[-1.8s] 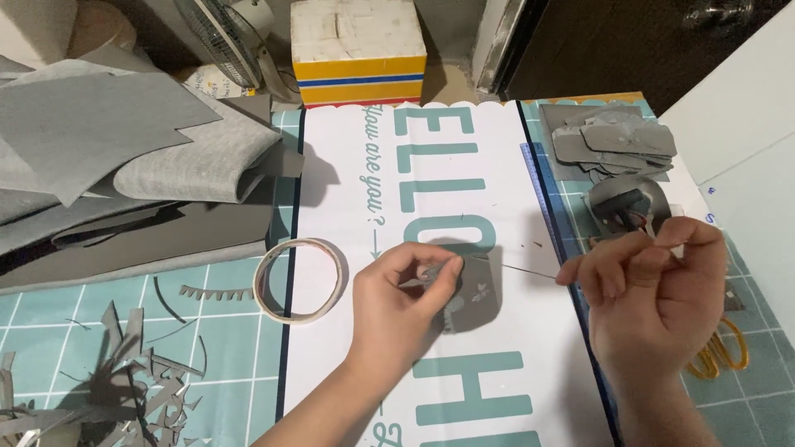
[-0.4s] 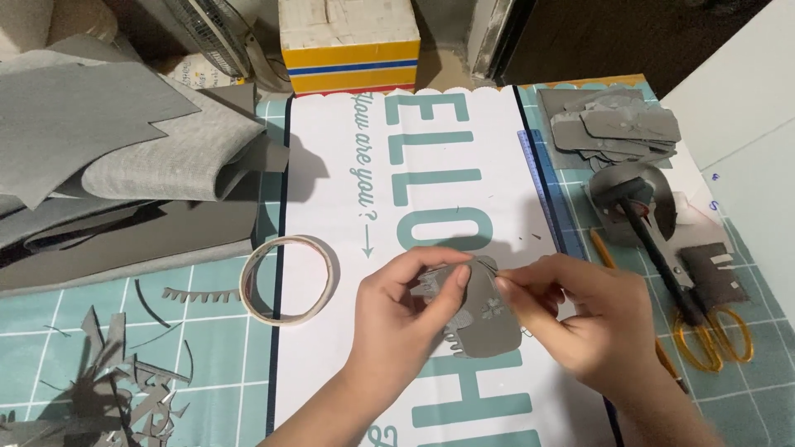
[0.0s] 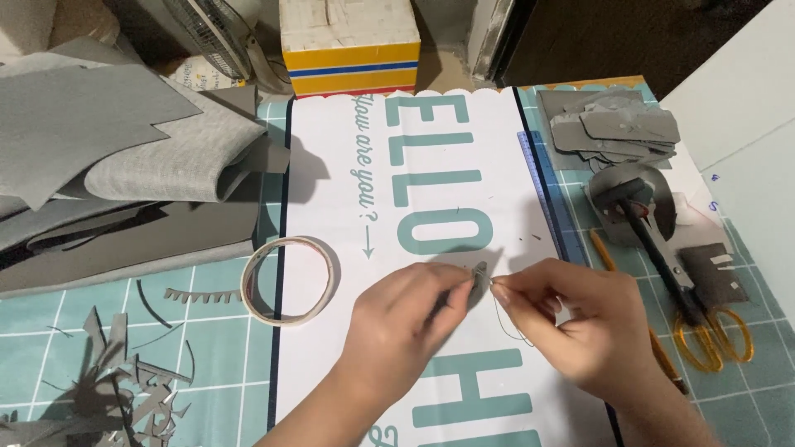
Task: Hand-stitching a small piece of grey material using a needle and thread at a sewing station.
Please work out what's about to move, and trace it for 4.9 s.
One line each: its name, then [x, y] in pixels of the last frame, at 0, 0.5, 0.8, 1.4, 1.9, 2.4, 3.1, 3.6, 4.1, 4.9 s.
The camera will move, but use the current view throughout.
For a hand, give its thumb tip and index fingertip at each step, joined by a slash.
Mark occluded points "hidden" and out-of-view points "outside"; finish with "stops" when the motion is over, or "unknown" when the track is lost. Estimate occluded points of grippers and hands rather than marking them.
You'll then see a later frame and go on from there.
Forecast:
small grey piece with clover decoration: [475, 288] [485, 285] [466, 277] [491, 287] [500, 300] [481, 313] [490, 367] [479, 362] [480, 356] [480, 333]
sewing needle with thread: [488, 279] [492, 281] [486, 273] [492, 275] [506, 290] [520, 291] [660, 198] [664, 198] [596, 221] [540, 257]
left hand: [464, 283]/[463, 284] [473, 303]/[479, 287] [460, 275]/[453, 274] [463, 286]/[482, 279] [478, 295]/[486, 297] [494, 317]/[509, 318] [493, 310]/[490, 305] [491, 308]/[496, 296] [492, 311]/[493, 302] [478, 288]/[476, 281]
right hand: [504, 294]/[509, 304] [505, 296]/[505, 296] [503, 298]/[501, 294] [514, 284]/[504, 268] [514, 281]/[510, 274] [523, 268]/[521, 281] [667, 195]/[658, 215] [654, 203]/[638, 212] [608, 223]/[596, 226] [582, 263]/[577, 252]

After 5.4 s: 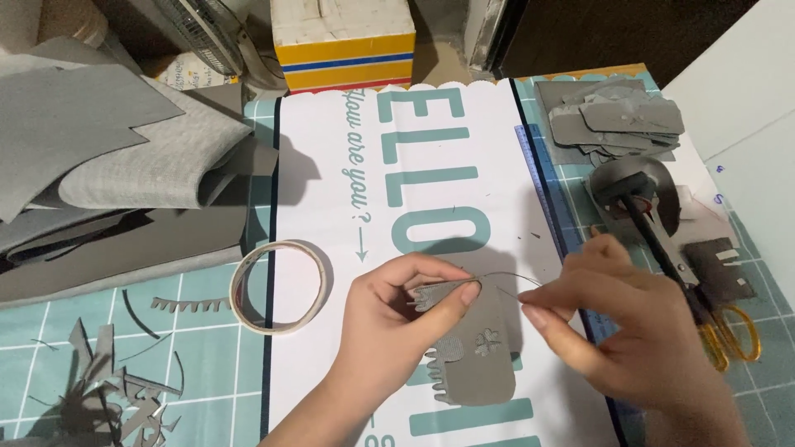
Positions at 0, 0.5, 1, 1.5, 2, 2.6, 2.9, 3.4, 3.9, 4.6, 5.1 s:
small grey piece with clover decoration: [475, 344] [479, 347] [467, 324] [484, 297] [482, 311] [476, 358] [468, 339] [428, 361] [428, 366] [454, 350] [456, 373]
sewing needle with thread: [511, 294] [505, 294] [504, 293] [500, 293] [496, 292] [539, 294] [525, 288] [484, 308] [482, 312] [496, 306] [496, 317]
left hand: [472, 291]/[468, 281] [477, 296]/[471, 285] [478, 301]/[475, 293] [464, 313]/[481, 296] [477, 305]/[481, 301] [488, 306]/[484, 297] [472, 289]/[475, 286] [463, 294]/[481, 305] [469, 302]/[488, 308] [472, 294]/[483, 299] [480, 316]/[476, 312]
right hand: [532, 308]/[529, 308] [524, 310]/[521, 303] [526, 306]/[520, 307] [519, 305]/[517, 306] [512, 303]/[516, 318] [559, 295]/[558, 307] [540, 298]/[545, 303] [508, 316]/[511, 316] [509, 319]/[510, 319] [513, 319]/[510, 310] [512, 328]/[511, 325]

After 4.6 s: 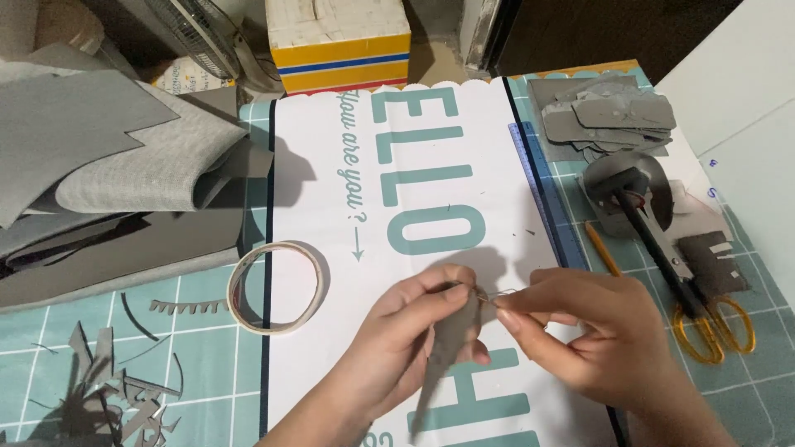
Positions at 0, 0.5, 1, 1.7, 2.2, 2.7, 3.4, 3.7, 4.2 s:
small grey piece with clover decoration: [448, 345] [451, 368] [477, 368] [445, 348] [460, 360] [453, 349] [450, 322] [454, 319] [468, 349]
sewing needle with thread: [489, 302] [490, 312] [495, 308] [479, 282] [488, 298] [478, 283] [478, 284] [488, 296] [487, 291]
left hand: [465, 290]/[476, 295] [473, 311]/[470, 307] [487, 325]/[464, 322] [457, 287]/[449, 284] [480, 307]/[465, 301] [470, 300]/[456, 293] [466, 287]/[451, 289] [481, 303]/[468, 301] [478, 293]/[470, 295]
right hand: [506, 313]/[503, 305] [506, 322]/[504, 320] [509, 316]/[513, 321] [499, 301]/[491, 287] [500, 298]/[500, 305] [489, 292]/[487, 283] [494, 279]/[496, 248] [493, 292]/[500, 304] [497, 292]/[504, 291]

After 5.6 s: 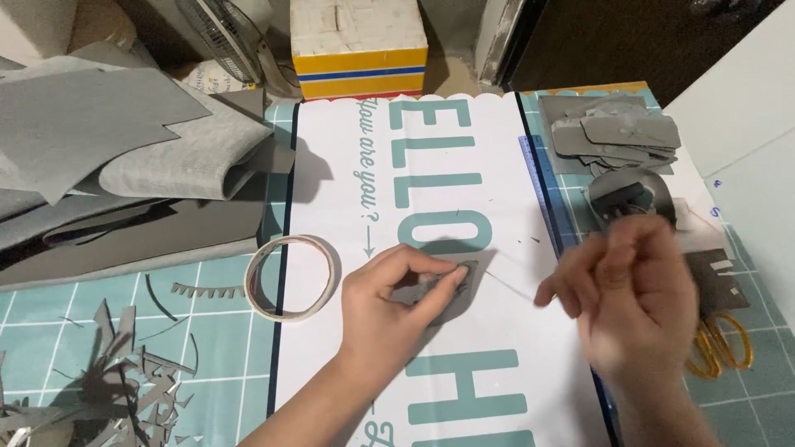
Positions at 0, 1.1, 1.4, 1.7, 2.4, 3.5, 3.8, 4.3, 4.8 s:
small grey piece with clover decoration: [450, 293] [429, 277] [434, 283] [446, 293] [477, 300] [477, 320] [484, 286] [481, 286] [455, 317]
sewing needle with thread: [540, 302] [493, 286] [532, 260] [546, 241] [527, 256] [487, 284] [491, 288] [490, 289] [512, 271]
left hand: [459, 273]/[453, 272] [450, 269]/[438, 269] [431, 251]/[421, 250] [432, 249]/[441, 241] [457, 270]/[461, 260] [474, 289]/[466, 283] [473, 301]/[481, 289] [474, 296]/[477, 287] [493, 317]/[490, 309]
right hand: [601, 247]/[605, 262] [516, 305]/[527, 309] [537, 279]/[536, 233] [598, 241]/[577, 224] [546, 264]/[543, 261] [502, 293]/[513, 304] [501, 297]/[514, 309] [501, 295]/[507, 296] [529, 247]/[522, 250]

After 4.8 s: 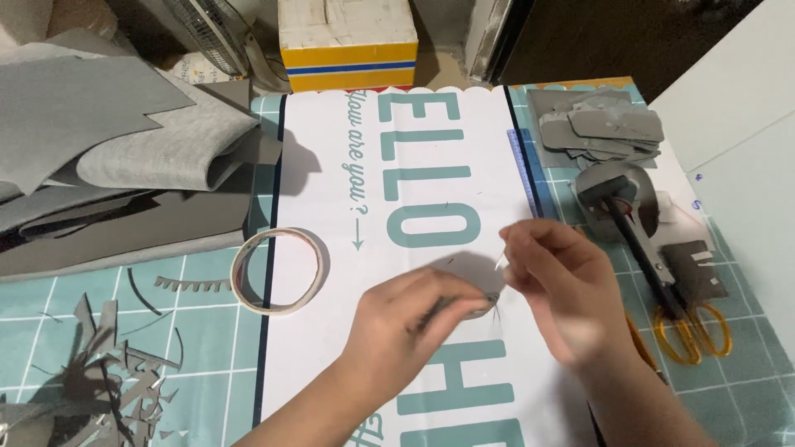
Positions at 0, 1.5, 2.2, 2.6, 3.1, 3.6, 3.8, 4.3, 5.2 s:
small grey piece with clover decoration: [443, 307] [459, 310] [451, 290] [461, 296] [457, 288] [448, 286] [431, 283] [410, 312] [426, 315]
sewing needle with thread: [501, 262] [506, 207] [485, 253] [486, 266] [482, 271] [492, 261] [493, 263] [472, 285] [469, 279]
left hand: [481, 307]/[479, 299] [455, 268]/[457, 257] [444, 254]/[444, 245] [456, 269]/[448, 260] [462, 275]/[463, 268] [442, 253]/[437, 248] [436, 248]/[446, 250] [445, 257]/[457, 273] [450, 261]/[456, 252]
right hand: [517, 239]/[510, 241] [515, 217]/[509, 219] [489, 264]/[497, 257] [490, 275]/[491, 289] [491, 277]/[505, 300] [508, 272]/[510, 280] [516, 264]/[498, 264] [486, 297]/[491, 289] [485, 290]/[485, 287]

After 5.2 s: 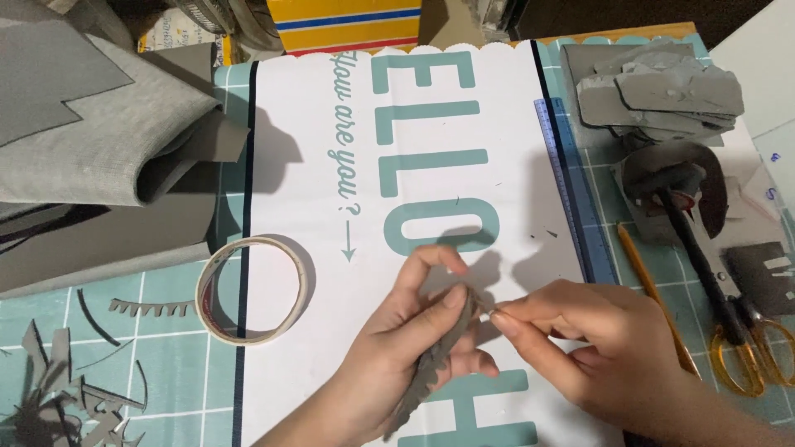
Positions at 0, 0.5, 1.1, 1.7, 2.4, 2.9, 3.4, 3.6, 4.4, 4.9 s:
small grey piece with clover decoration: [431, 364] [461, 398] [461, 368] [444, 362] [444, 338] [416, 366] [420, 369] [444, 367] [476, 382] [454, 361]
sewing needle with thread: [486, 309] [503, 319] [491, 283] [486, 280] [497, 268] [496, 306] [495, 306] [499, 305] [508, 303] [484, 285]
left hand: [462, 294]/[470, 278] [495, 343]/[505, 312] [476, 304]/[508, 265] [469, 303]/[448, 275] [462, 293]/[458, 266] [442, 301]/[476, 279] [450, 306]/[486, 286] [461, 313]/[489, 289] [497, 328]/[495, 301] [474, 316]/[476, 294]
right hand: [506, 324]/[506, 321] [519, 332]/[514, 329] [500, 295]/[502, 294] [496, 301]/[493, 294] [516, 291]/[508, 281] [516, 326]/[521, 308] [517, 327]/[520, 311] [521, 323]/[518, 315] [521, 317]/[518, 315] [485, 287]/[486, 291]

